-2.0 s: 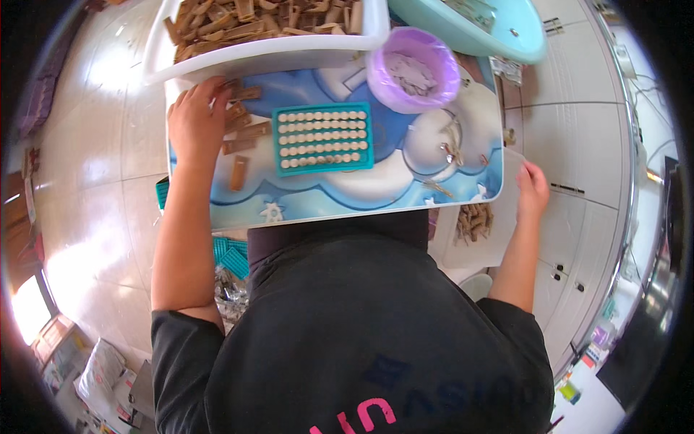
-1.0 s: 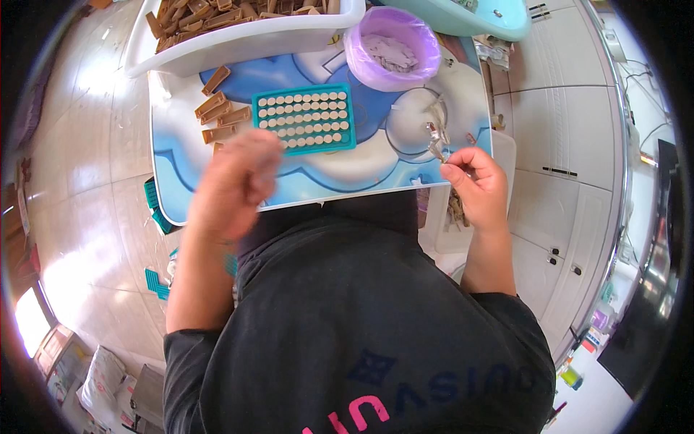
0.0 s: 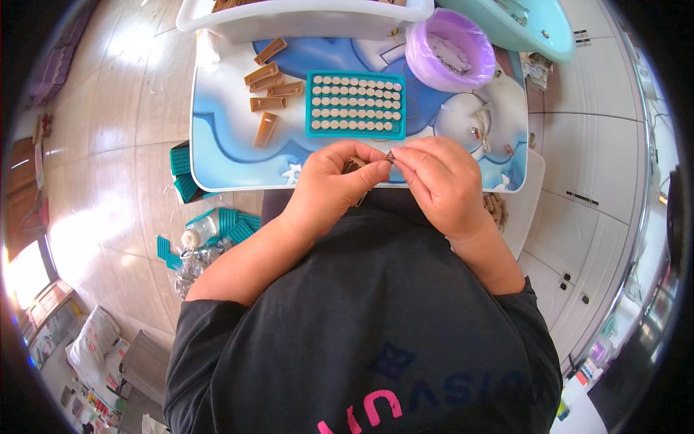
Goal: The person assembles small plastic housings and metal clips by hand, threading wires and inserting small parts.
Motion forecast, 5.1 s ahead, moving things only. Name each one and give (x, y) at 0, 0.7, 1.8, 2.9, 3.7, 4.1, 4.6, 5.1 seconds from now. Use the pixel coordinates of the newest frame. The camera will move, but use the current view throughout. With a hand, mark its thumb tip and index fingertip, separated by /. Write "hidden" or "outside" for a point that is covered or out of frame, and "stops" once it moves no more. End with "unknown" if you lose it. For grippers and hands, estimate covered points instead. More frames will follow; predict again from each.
brown plastic housing half: (356, 166) (357, 167) (360, 164) (343, 158) stops
LED wire string with switch: (362, 196) hidden (355, 210) (346, 201) stops
silver button battery: hidden hidden hidden (374, 130) (352, 148) hidden hidden hidden
silver button battery: hidden hidden hidden hidden (391, 125) (357, 144) (351, 147) hidden
left hand: (385, 163)/(380, 164) (379, 166)/(379, 161) (351, 142)/(367, 135) (331, 135)/(350, 132) (337, 137)/(356, 135) stops
right hand: (406, 165)/(403, 152) (403, 158)/(405, 150) (379, 160)/(387, 149) (380, 134)/(386, 129) (396, 131)/(397, 122) (366, 150)/(374, 143) (372, 141)/(374, 132) (364, 143)/(371, 138)

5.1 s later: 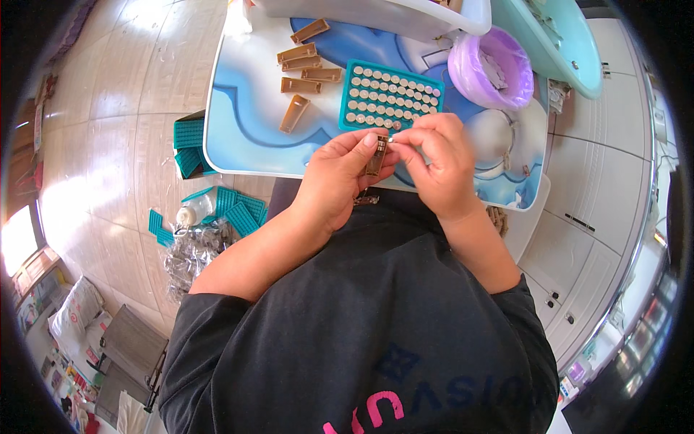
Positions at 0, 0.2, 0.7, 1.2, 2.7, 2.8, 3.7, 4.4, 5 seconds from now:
brown plastic housing half: (376, 156) (375, 163) (342, 159) (291, 158) (345, 162) (346, 162) (386, 177) (386, 168) (384, 163)
brown plastic housing half: (294, 113) (294, 113) (294, 113) (281, 116) (475, 155) (477, 152) (412, 151) (430, 157) (415, 162)
LED wire string with switch: (367, 200) (366, 202) (337, 203) (304, 203) (346, 209) (348, 209) (370, 228) (378, 218) (383, 211)
left hand: (370, 134)/(385, 133) (369, 136)/(385, 135) (336, 131)/(352, 128) (283, 135)/(301, 127) (349, 134)/(368, 137) (349, 135)/(369, 135) (386, 150)/(412, 151) (377, 135)/(405, 141) (374, 126)/(409, 132)
right hand: (399, 143)/(408, 140) (389, 149)/(400, 145) (360, 142)/(360, 134) (301, 114)/(282, 102) (482, 147)/(476, 138) (482, 146)/(476, 136) (412, 176)/(415, 123) (415, 186)/(435, 127) unknown

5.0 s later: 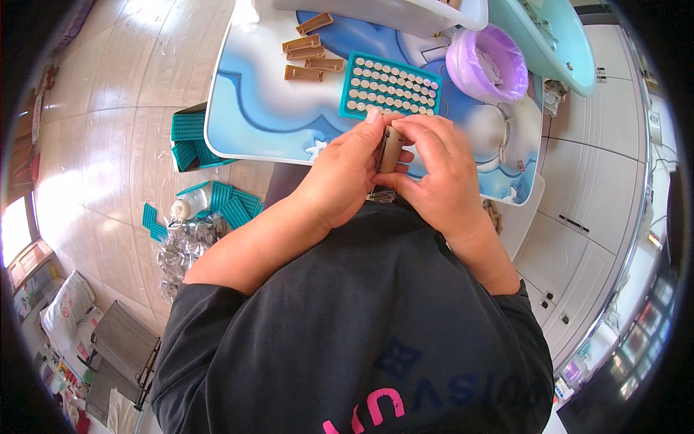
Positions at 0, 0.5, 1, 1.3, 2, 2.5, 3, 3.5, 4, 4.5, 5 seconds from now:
brown plastic housing half: (382, 150) (395, 158) (410, 153) (396, 145) (383, 145) (387, 156) (390, 155) (393, 156) (396, 159) (400, 156) (408, 162)
brown plastic housing half: (413, 148) (400, 153) (413, 151) (399, 143) (384, 144) (388, 155) (390, 154) (393, 155) (396, 157) (400, 155) (408, 161)
LED wire string with switch: (381, 196) (375, 194) (370, 192) (366, 191) (372, 192) (380, 197) (376, 195) (375, 197) (381, 201) (401, 203) (415, 208)
small white plastic tab: hidden hidden hidden hidden (487, 139) (405, 149) (406, 149) (407, 151) (411, 149) hidden hidden
left hand: (373, 112)/(406, 121) (405, 163)/(399, 116) (400, 161)/(398, 152) (390, 141)/(400, 136) (378, 122)/(395, 124) (384, 130)/(400, 134) (392, 129)/(398, 134) (394, 134)/(404, 140) (396, 134)/(408, 137) (387, 131)/(386, 133) (393, 136)/(394, 147)

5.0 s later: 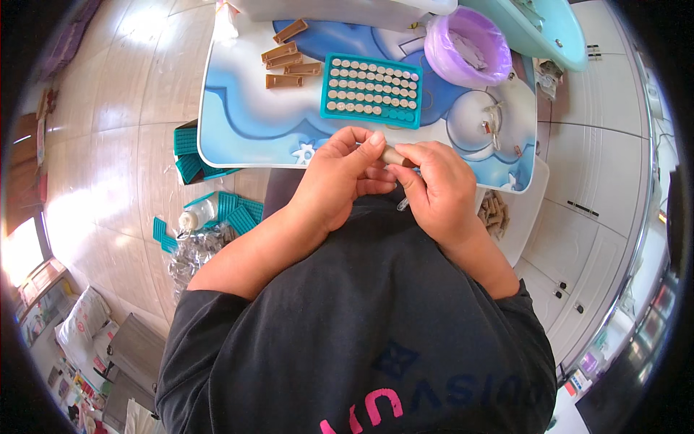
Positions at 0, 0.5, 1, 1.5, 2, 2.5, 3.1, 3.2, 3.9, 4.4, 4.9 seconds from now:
brown plastic housing half: (393, 156) (391, 153) (412, 149) hidden hidden hidden hidden hidden hidden hidden hidden
brown plastic housing half: (393, 155) (392, 154) (412, 149) hidden hidden hidden hidden hidden hidden hidden hidden
LED wire string with switch: (403, 203) (417, 204) (433, 201) hidden hidden hidden hidden hidden hidden hidden hidden
brown plastic housing half: hidden hidden hidden hidden hidden hidden hidden hidden (336, 110) (429, 134) (424, 136)
LED wire string with switch: (492, 114) (492, 114) (492, 114) (492, 114) (492, 114) (492, 114) (492, 114) (492, 114) (491, 115) (477, 131) (434, 132)
left hand: (376, 132)/(379, 143) (376, 129)/(377, 140) (375, 133)/(376, 140) (265, 44)/(271, 34) outside outside outside outside (322, 89)/(347, 77) (455, 142)/(453, 137) (422, 133)/(425, 134)
right hand: (395, 170)/(404, 148) (407, 164)/(415, 124) (431, 160)/(436, 147) (523, 225)/(521, 226) (510, 232)/(509, 233) (499, 224)/(496, 227) (509, 231)/(506, 229) (514, 225)/(511, 223) (489, 131)/(500, 129) (483, 138)/(478, 142) (435, 160)/(447, 140)

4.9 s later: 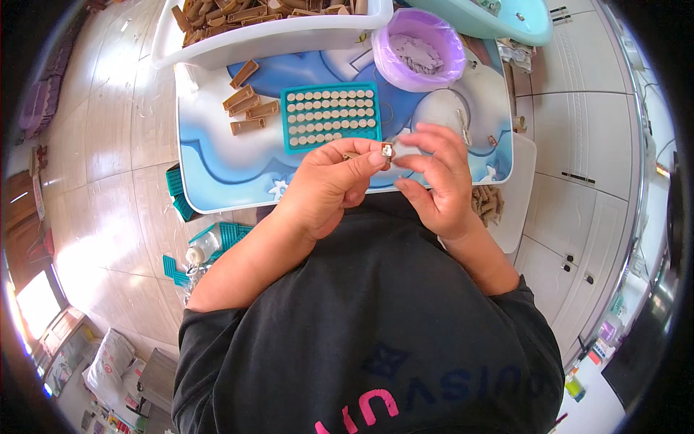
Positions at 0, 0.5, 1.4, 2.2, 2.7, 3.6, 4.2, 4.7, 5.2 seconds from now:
brown plastic housing half: (382, 156) (348, 171) (356, 168) (334, 150) (335, 162) stops
LED wire string with switch: (387, 153) (382, 160) (351, 232) (340, 211) (338, 226) (329, 224) stops
silver button battery: hidden hidden hidden hidden hidden hidden (362, 120) (338, 149) (341, 153)
left hand: (378, 154)/(383, 153) (381, 167)/(378, 160) (337, 138)/(368, 127) (319, 130)/(334, 120) (322, 143)/(334, 132) (326, 145)/(342, 142) stops
right hand: (396, 177)/(404, 155) (393, 166)/(401, 155) (366, 152)/(375, 149) (349, 176)/(359, 159) (346, 177)/(344, 164) (358, 146)/(367, 140) (368, 129)/(370, 122) (344, 156)/(354, 149) (362, 129)/(361, 119)

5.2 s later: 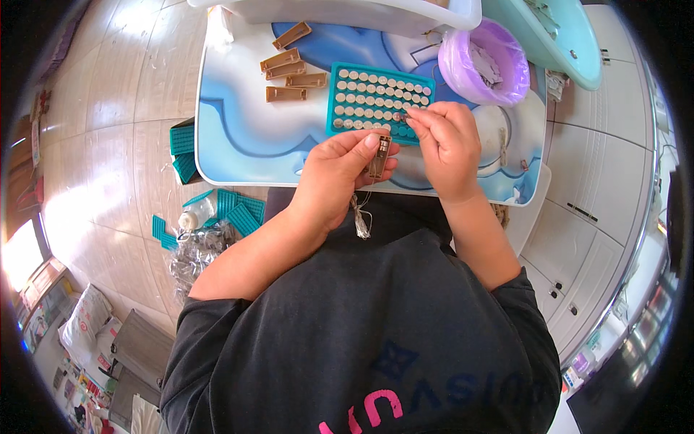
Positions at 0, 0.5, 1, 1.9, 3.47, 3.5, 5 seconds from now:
brown plastic housing half: (380, 157) (379, 159) (377, 159) (314, 142) (374, 166) (374, 164) (399, 166)
brown plastic housing half: (306, 80) (306, 80) (306, 80) (306, 80) (382, 170) (381, 168) (403, 162)
LED wire string with switch: (361, 219) (363, 220) (364, 220) (305, 209) (362, 195) (359, 196) hidden
silver button battery: (407, 115) (389, 141) (386, 144) hidden hidden hidden hidden
left hand: (371, 134)/(386, 133) (372, 136)/(387, 133) (372, 135)/(386, 132) (306, 119)/(322, 116) (368, 133)/(383, 132) (368, 133)/(383, 131) (399, 176)/(394, 146)
right hand: (410, 126)/(414, 116) (398, 143)/(409, 140) (394, 148)/(402, 143) (323, 85)/(327, 72) (385, 192)/(398, 134) (384, 190)/(394, 133) (416, 168)/(417, 145)

